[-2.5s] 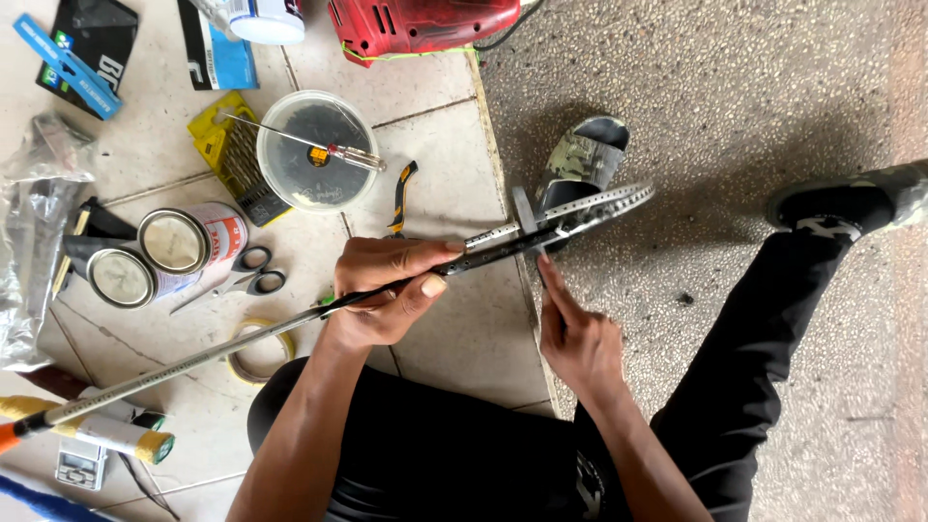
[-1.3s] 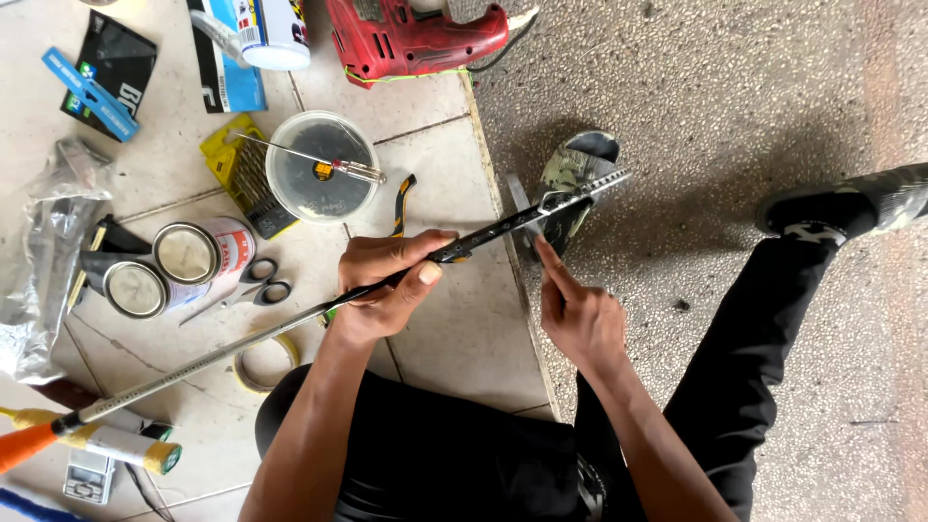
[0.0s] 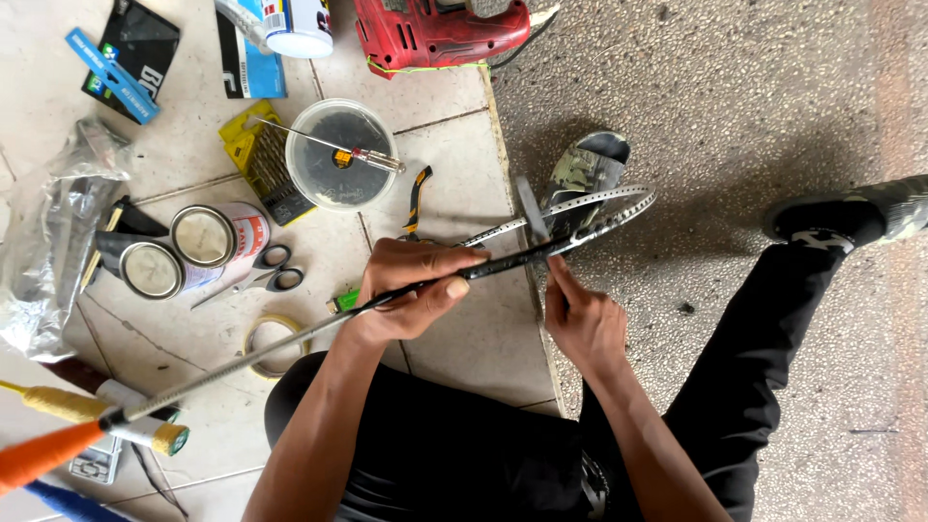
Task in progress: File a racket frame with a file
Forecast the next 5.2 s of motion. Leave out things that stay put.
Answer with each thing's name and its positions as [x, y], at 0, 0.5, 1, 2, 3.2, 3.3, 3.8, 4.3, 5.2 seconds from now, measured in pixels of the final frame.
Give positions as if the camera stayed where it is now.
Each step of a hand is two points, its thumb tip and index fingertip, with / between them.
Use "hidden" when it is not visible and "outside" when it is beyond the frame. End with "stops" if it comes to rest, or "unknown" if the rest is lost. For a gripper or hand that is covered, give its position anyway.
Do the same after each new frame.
black and white racket with orange grip: [368, 304] [361, 285] [244, 275] [363, 498] [358, 454] [355, 448] [677, 287] [724, 240] [567, 218]
flat metal file with blue handle: [545, 241] [542, 316] [472, 338] stops
left hand: [454, 265]/[475, 242] [433, 254]/[444, 215] [277, 210]/[304, 169] [386, 352]/[438, 360] [374, 350]/[425, 368] [375, 340]/[429, 370] [620, 306]/[621, 221] [605, 401]/[643, 360] [575, 353]/[586, 317]
right hand: [551, 287]/[539, 253] [565, 358]/[547, 338] [548, 359]/[555, 328] outside outside outside outside [641, 392]/[620, 378] [593, 317]/[597, 335]

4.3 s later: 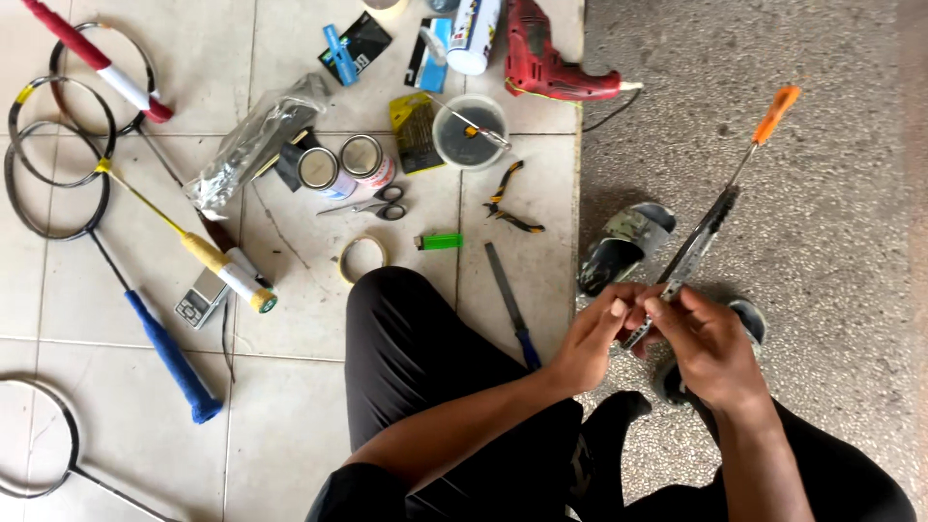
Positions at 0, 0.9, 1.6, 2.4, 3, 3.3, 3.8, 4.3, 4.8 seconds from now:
black and white racket with orange grip: [725, 196] [621, 186] [636, 175] [656, 222] [887, 318] [878, 374] [782, 385] [756, 373] [780, 383]
flat metal file with blue handle: [512, 306] [512, 306] [512, 306] [624, 382] outside outside outside outside outside
left hand: [621, 303]/[655, 294] [606, 274]/[619, 260] [608, 276]/[619, 260] [623, 276]/[634, 250] outside/[794, 498] outside outside outside outside
right hand: [649, 307]/[635, 302] [623, 268]/[623, 288] [621, 337]/[614, 347] [639, 402]/[639, 397] outside outside unknown

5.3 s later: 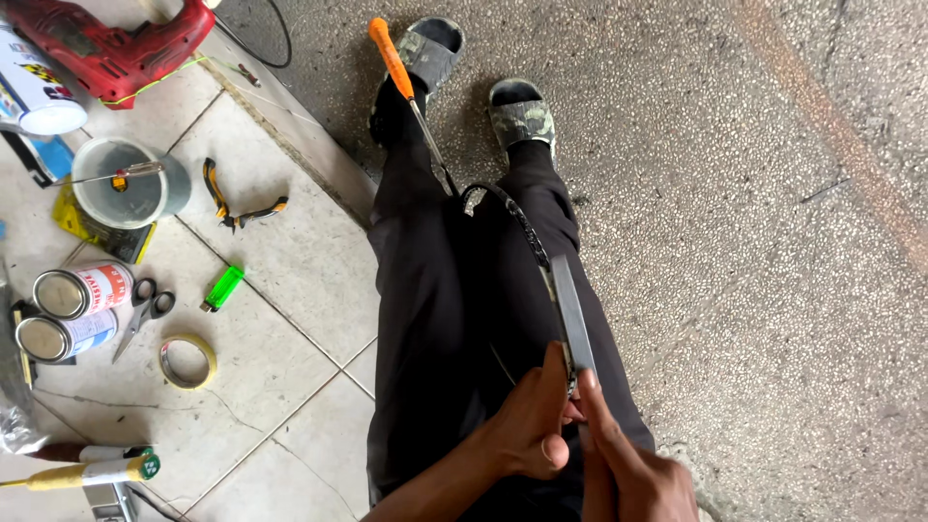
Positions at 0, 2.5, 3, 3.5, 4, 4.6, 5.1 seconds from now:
black and white racket with orange grip: [457, 197] hidden [687, 185] [586, 357] [593, 373] [565, 445] [543, 442]
flat metal file with blue handle: [583, 362] [884, 314] [843, 264] [647, 352] [605, 390] [543, 446] [495, 434]
right hand: [588, 435]/[586, 374] [711, 319]/[707, 315] [685, 319]/[690, 216] [600, 360]/[643, 386] unknown

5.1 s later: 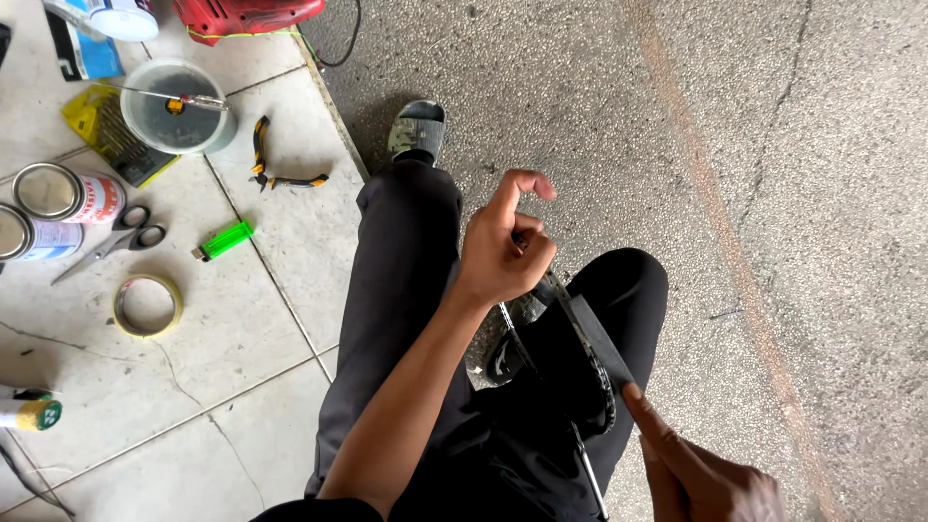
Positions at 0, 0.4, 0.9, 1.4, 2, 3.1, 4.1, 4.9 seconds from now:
black and white racket with orange grip: [574, 429] [570, 427] [566, 420] [572, 424] [568, 421] [564, 419] [582, 420] [711, 257]
flat metal file with blue handle: [621, 377] [619, 363] [622, 357] [617, 350] [624, 362] [623, 360] [621, 365] [781, 307]
left hand: [541, 240]/[550, 203] [541, 236]/[546, 206] [537, 229]/[542, 201] [534, 225]/[534, 203] [531, 225]/[526, 205] [530, 221]/[520, 205] [526, 222]/[511, 214] [447, 308]/[394, 342]
right hand: [646, 443]/[630, 390] [649, 438]/[626, 377] [654, 431]/[631, 375] [651, 425]/[626, 369] [658, 433]/[629, 373] [654, 430]/[629, 377] [656, 437]/[643, 367] [671, 360]/[696, 378]

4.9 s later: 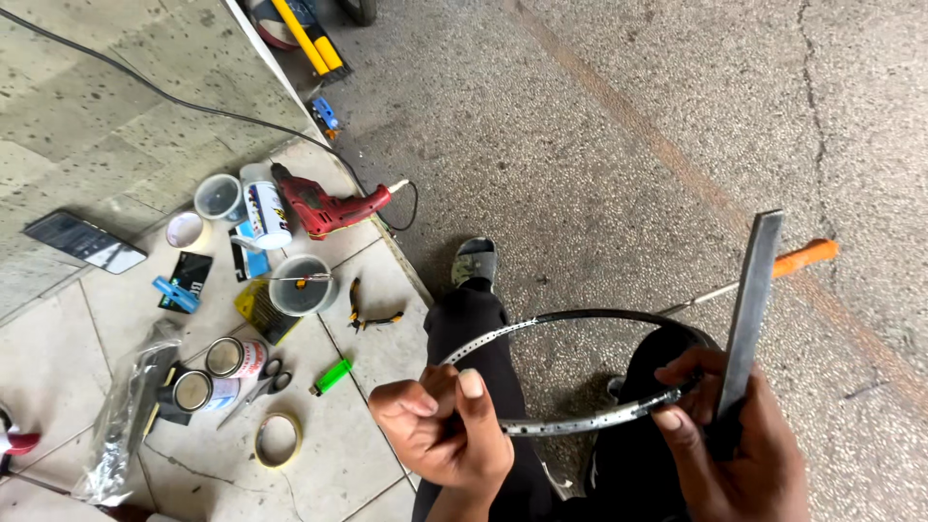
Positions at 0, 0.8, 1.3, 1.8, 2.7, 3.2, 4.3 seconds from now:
black and white racket with orange grip: [652, 318] [632, 325] [596, 318] [519, 300] [444, 288] [476, 279] [394, 269]
flat metal file with blue handle: [741, 348] [694, 332] [652, 318] [569, 284] [529, 294] [510, 253] [434, 251]
left hand: [465, 382]/[436, 413] [469, 369]/[446, 402] [449, 361]/[424, 393] [433, 388]/[385, 388] [410, 459]/[309, 485] [305, 354]/[297, 317] [361, 351]/[311, 361]
right hand: [666, 408]/[696, 423] [643, 392]/[663, 405] [612, 379]/[632, 387] [548, 346]/[577, 352] [505, 379]/[543, 375] [483, 320]/[501, 314] [430, 313]/[462, 311]

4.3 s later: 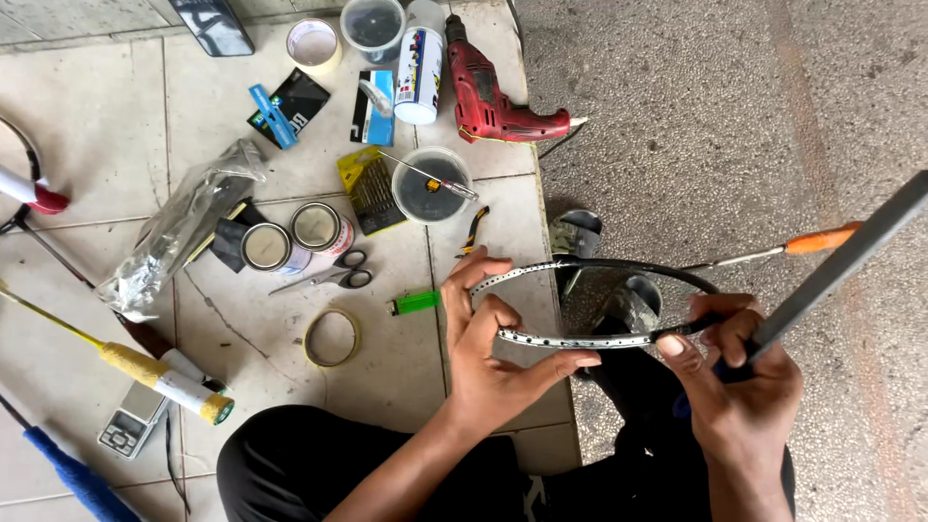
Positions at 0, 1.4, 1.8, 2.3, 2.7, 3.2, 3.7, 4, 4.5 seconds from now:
black and white racket with orange grip: [679, 271] [688, 348] [727, 427] [677, 318] [568, 212] [574, 259] [565, 331] [608, 339] [633, 240]
flat metal file with blue handle: [805, 297] [834, 302] [799, 271] [724, 364] [508, 390] [476, 418] stops
left hand: [592, 361]/[512, 334] [552, 330]/[552, 320] [519, 290]/[532, 270] [474, 266]/[488, 245] [395, 225]/[408, 201] [326, 239]/[349, 228] [275, 227]/[279, 192] [521, 336]/[540, 324] [676, 358]/[688, 329]
right hand: [668, 339]/[731, 367] [697, 322]/[741, 360] [689, 294]/[735, 343] [706, 389]/[696, 405] [516, 404]/[518, 390] [606, 280]/[648, 253] [683, 422]/[695, 409] [691, 509]/[695, 479] outside

